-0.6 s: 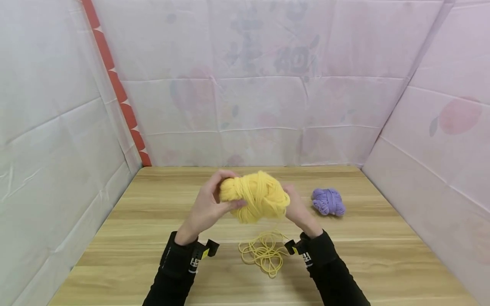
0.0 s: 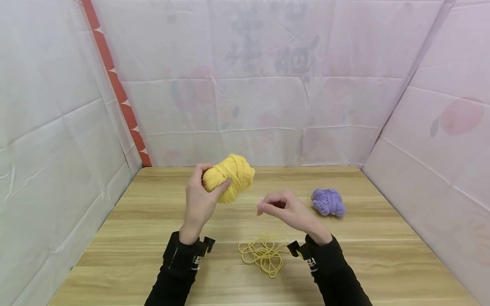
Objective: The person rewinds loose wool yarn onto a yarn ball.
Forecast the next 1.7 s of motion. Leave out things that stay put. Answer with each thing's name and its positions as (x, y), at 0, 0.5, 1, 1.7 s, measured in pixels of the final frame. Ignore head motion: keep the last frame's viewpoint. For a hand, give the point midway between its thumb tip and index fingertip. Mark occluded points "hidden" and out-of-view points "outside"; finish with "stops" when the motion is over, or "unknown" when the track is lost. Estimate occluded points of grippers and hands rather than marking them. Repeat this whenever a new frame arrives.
yellow yarn ball: (229, 178) (247, 194) (256, 207) (265, 226)
left hand: (230, 176) (251, 196) (259, 210) (266, 226)
right hand: (267, 214) (278, 216) (290, 204) (299, 191)

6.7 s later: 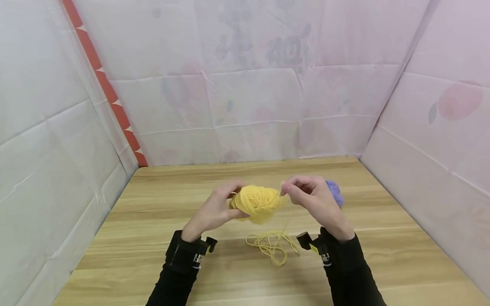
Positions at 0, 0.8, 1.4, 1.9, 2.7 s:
yellow yarn ball: (256, 203) (256, 198) (228, 168) (230, 172) (261, 207)
left hand: (259, 205) (252, 199) (227, 170) (231, 177) (262, 208)
right hand: (292, 193) (268, 196) (253, 208) (268, 208) (285, 189)

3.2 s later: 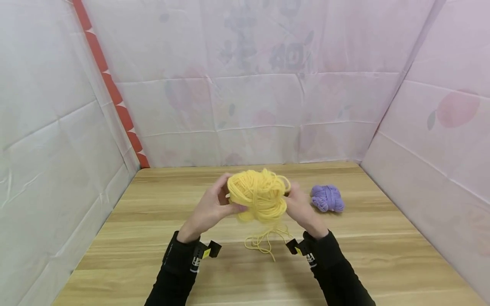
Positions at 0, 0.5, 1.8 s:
yellow yarn ball: (258, 195) (238, 173) (257, 196)
left hand: (254, 196) (235, 174) (259, 201)
right hand: (275, 195) (264, 204) (298, 195)

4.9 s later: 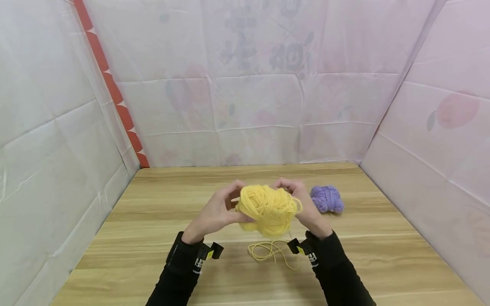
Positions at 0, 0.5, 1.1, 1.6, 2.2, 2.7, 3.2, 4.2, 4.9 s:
yellow yarn ball: (267, 209) (243, 175) (237, 174) (254, 191) (265, 209) (250, 182) (231, 170) (257, 204) (256, 194)
left hand: (262, 209) (240, 178) (236, 178) (254, 194) (261, 208) (246, 186) (231, 175) (260, 204) (251, 194)
right hand: (278, 196) (263, 202) (269, 205) (291, 189) (281, 191) (269, 199) (259, 207) (300, 186) (271, 193)

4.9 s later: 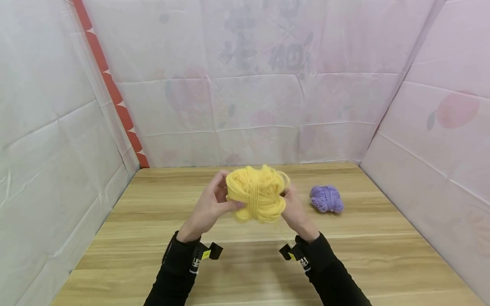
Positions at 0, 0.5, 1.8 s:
yellow yarn ball: (256, 194) (232, 169) (263, 209)
left hand: (251, 194) (227, 171) (263, 209)
right hand: (271, 193) (258, 208) (293, 195)

